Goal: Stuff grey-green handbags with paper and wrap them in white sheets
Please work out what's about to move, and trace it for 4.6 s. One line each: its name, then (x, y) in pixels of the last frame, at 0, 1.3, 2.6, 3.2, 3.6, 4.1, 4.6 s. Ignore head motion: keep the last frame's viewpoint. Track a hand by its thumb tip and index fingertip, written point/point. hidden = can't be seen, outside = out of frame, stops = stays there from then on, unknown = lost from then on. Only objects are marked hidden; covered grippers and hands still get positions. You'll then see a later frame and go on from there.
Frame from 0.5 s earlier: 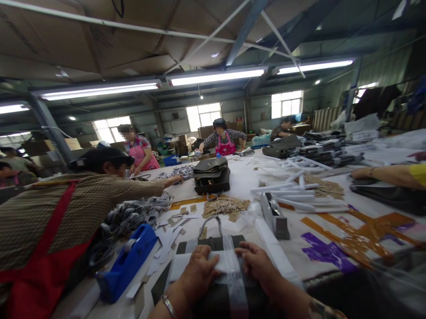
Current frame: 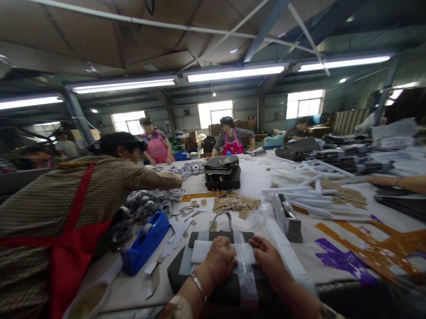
grey-green handbag with white wrapping: (225, 270) (213, 274) (217, 274) (218, 273) (221, 274) (220, 274) (224, 269)
folded white sheet: (220, 253) (216, 251) (219, 257) (231, 256) (223, 259) (220, 257) (228, 258)
left hand: (238, 264)/(239, 256) (205, 269)/(199, 258) (198, 253)/(201, 257) (207, 257)/(209, 261) (180, 262)/(185, 261) (201, 263)/(202, 252) (219, 267)/(219, 249)
right hand: (256, 252)/(253, 240) (211, 236)/(217, 242) (207, 246)/(210, 251) (206, 295)/(204, 256) (217, 300)/(209, 269) (240, 251)/(238, 239) (243, 264)/(243, 256)

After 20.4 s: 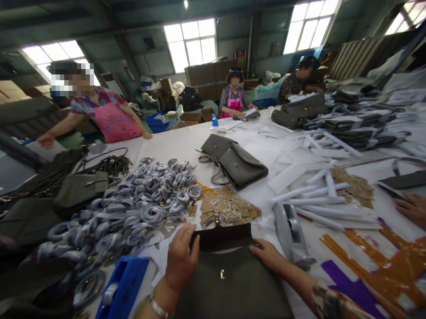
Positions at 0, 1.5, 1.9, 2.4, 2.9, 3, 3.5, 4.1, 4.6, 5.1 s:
grey-green handbag with gold clasp: (228, 280) (226, 279) (226, 279) (223, 283) (224, 280) (223, 282) (221, 277) (226, 275) (223, 271) (222, 268)
left hand: (198, 240)/(199, 228) outside/(234, 290) outside/(203, 291) outside/(175, 305) outside outside outside/(236, 287) (227, 312)/(233, 283) (222, 306)/(230, 283) (221, 301)/(228, 283)
right hand: (249, 246)/(246, 243) (241, 315)/(226, 284) (261, 299)/(242, 273) (259, 299)/(245, 279) (260, 296)/(246, 278) (260, 299)/(245, 278) (264, 290)/(253, 266) (287, 291)/(267, 265) unknown

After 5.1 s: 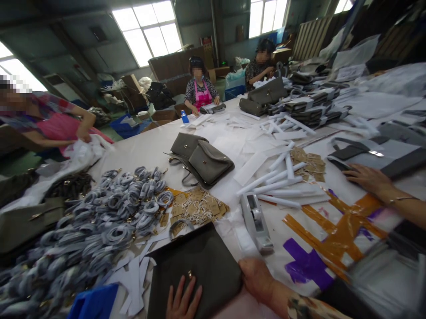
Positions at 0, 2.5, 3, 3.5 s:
grey-green handbag with gold clasp: (193, 276) hidden hidden (169, 243)
brown paper tag with string: hidden (154, 218) (161, 221) (146, 213)
left hand: (196, 308)/(200, 289) (161, 224)/(166, 224) (155, 234)/(159, 235) (147, 214)/(148, 223)

